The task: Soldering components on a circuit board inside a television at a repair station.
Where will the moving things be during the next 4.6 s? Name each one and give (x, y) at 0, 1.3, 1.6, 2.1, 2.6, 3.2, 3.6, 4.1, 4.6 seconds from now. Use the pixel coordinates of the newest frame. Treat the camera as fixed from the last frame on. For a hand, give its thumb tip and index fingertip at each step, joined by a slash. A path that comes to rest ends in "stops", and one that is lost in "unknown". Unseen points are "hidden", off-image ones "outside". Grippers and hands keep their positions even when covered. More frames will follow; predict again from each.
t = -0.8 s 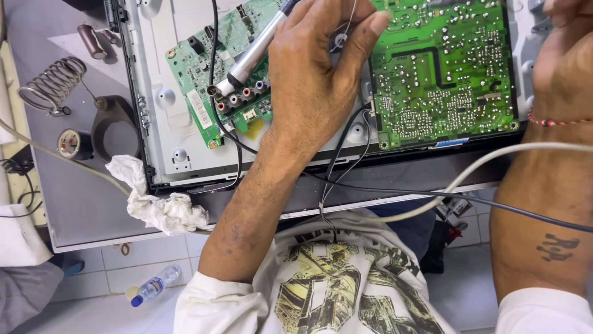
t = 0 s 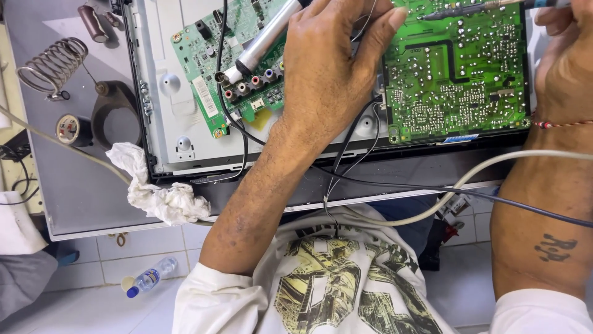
thin solder wire: (369, 18) (372, 20) (372, 20) (379, 16) (388, 16) stops
left hand: (400, 15)/(388, 23) (400, 16)/(385, 34) (401, 19)/(386, 28) (407, 15)/(393, 20) (415, 16)/(403, 8) (415, 14)/(405, 10) stops
right hand: outside/(563, 13) outside/(564, 3) outside/(563, 12) outside/(563, 3) outside outside outside outside outside

